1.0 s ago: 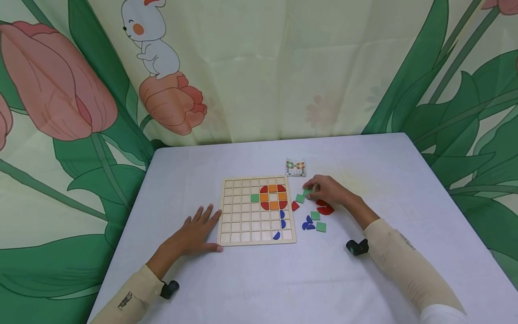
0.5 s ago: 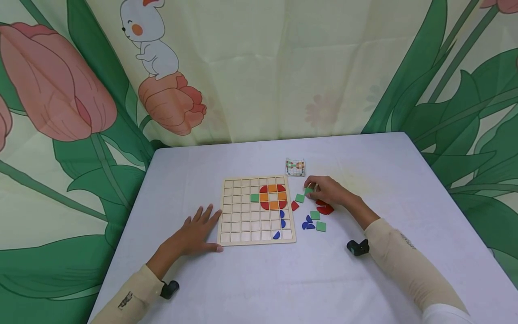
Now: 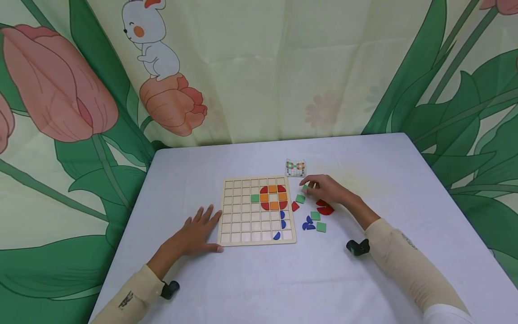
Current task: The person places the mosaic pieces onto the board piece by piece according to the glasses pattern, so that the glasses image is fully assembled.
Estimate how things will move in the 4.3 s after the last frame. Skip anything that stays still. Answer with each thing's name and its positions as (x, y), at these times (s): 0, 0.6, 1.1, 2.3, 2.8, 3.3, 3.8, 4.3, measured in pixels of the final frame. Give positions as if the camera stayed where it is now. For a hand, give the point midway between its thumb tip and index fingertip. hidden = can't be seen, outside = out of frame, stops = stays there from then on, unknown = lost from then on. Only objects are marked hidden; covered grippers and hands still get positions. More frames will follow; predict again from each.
green square tile: (305, 189) (290, 192) (272, 192) (246, 198) stops
right hand: (305, 190) (291, 192) (273, 193) (248, 200) (246, 201) (247, 201) (261, 195) (296, 195)

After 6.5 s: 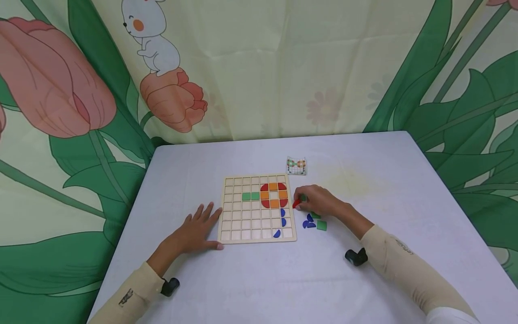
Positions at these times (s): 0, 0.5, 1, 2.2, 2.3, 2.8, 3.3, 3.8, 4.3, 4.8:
red quarter-circle tile: (296, 203) (296, 197) (286, 192) (254, 188) (252, 188) (247, 188) stops
right hand: (298, 207) (295, 201) (285, 198) (253, 191) (252, 191) (248, 189) (248, 190) (248, 189) (267, 186) (296, 192)

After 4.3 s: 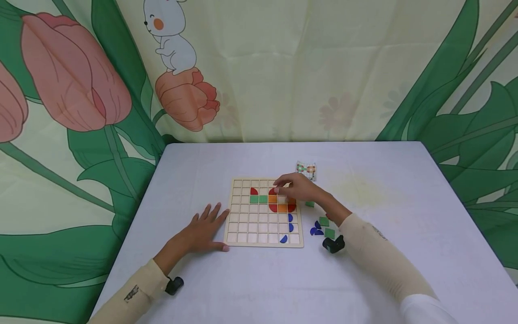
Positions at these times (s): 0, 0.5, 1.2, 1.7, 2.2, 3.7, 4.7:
green square tile: (310, 203) (310, 203) (310, 201) (309, 201) (296, 197) (251, 190) (245, 191)
right hand: (277, 189) (305, 197) (309, 204) (308, 202) (297, 198) (253, 190) (247, 191)

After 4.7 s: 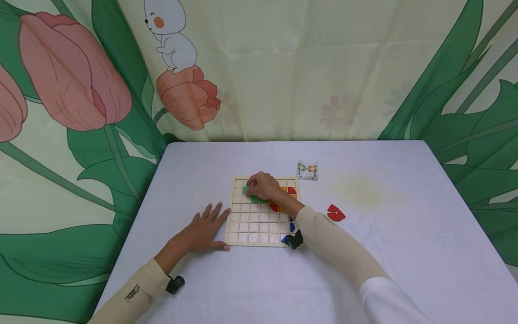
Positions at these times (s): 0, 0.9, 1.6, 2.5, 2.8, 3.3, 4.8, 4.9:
red quarter-circle tile: (341, 214) (341, 214) (341, 214) (341, 214) (340, 213) (340, 213) (309, 205) (303, 204)
right hand: (248, 190) (255, 191) (297, 193) (337, 208) (343, 213) (343, 215) (307, 210) (302, 208)

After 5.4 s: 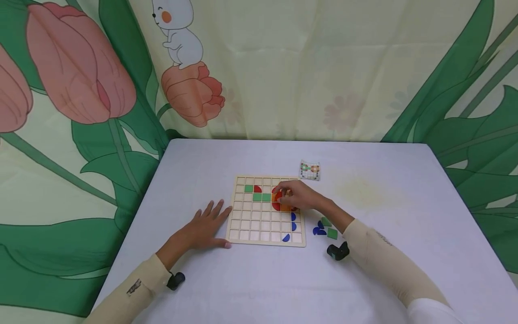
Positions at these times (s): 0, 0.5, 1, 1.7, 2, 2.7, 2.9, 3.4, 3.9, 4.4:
red quarter-circle tile: (279, 194) (258, 188) (247, 188) (240, 188) stops
right hand: (278, 198) (258, 190) (247, 190) (243, 190) (242, 190) (245, 190) (254, 190) (295, 191) (322, 210) (328, 223)

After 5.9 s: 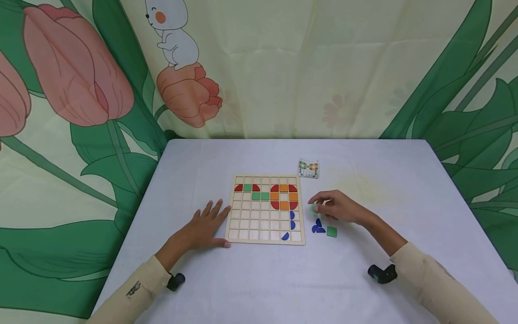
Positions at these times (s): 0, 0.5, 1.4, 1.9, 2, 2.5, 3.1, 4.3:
green square tile: (315, 208) (292, 206) (260, 204) (246, 195) (244, 195) (239, 195) stops
right hand: (314, 208) (293, 208) (263, 206) (249, 198) (247, 197) (241, 197) (240, 198) (290, 200)

